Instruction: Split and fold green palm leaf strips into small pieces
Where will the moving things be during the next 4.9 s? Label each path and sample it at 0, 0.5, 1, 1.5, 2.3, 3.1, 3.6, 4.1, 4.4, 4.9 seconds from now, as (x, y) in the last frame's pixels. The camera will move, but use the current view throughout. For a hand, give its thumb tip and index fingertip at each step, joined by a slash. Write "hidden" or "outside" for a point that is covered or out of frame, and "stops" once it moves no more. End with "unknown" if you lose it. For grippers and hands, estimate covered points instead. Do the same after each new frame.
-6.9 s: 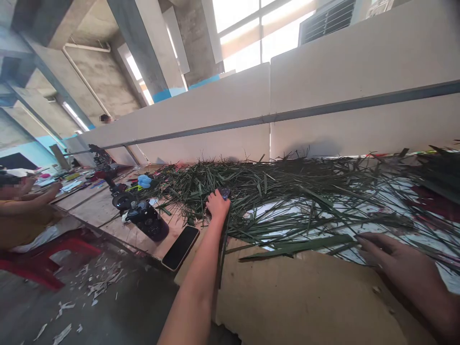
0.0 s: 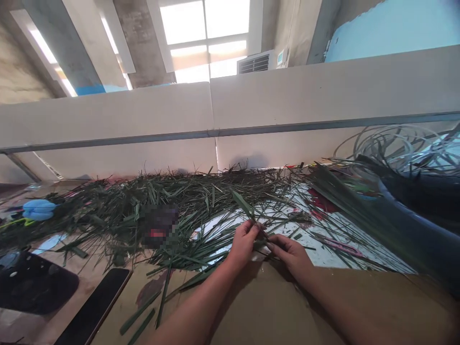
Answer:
left hand: (262, 222)/(265, 229) (260, 220)/(263, 225) (260, 223)/(263, 225) (266, 231)/(266, 226) (265, 230)/(262, 236) (266, 227)/(266, 228) (266, 227)/(266, 229) (266, 228)/(266, 231) (266, 228)/(267, 230) (272, 231)/(266, 234)
right hand: (268, 244)/(263, 245) (267, 242)/(265, 243) (267, 243)/(263, 242) (268, 242)/(267, 245) (268, 240)/(269, 245) (273, 239)/(269, 241) (272, 240)/(269, 242) (272, 241)/(270, 245) (273, 241)/(269, 243) (275, 242)/(271, 240)

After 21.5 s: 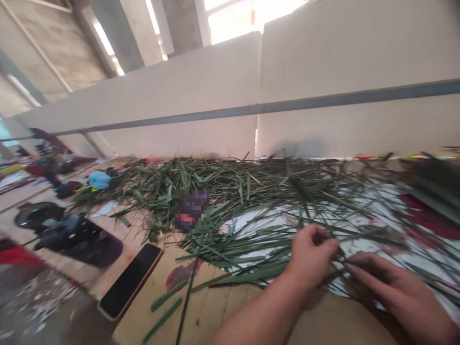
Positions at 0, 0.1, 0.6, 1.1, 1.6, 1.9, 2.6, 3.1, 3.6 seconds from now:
folded green palm leaf piece: (328, 235) (326, 229) (334, 232) (332, 233) (364, 240) (381, 244) (385, 245) (381, 244) (351, 231)
left hand: (344, 242)/(333, 243) (345, 240)/(333, 241) (358, 243)/(343, 241) (356, 239)/(348, 247) (384, 263)/(371, 270) (400, 276)/(390, 287) (397, 266)/(385, 278) (388, 260)/(366, 258) (373, 247)/(350, 243)

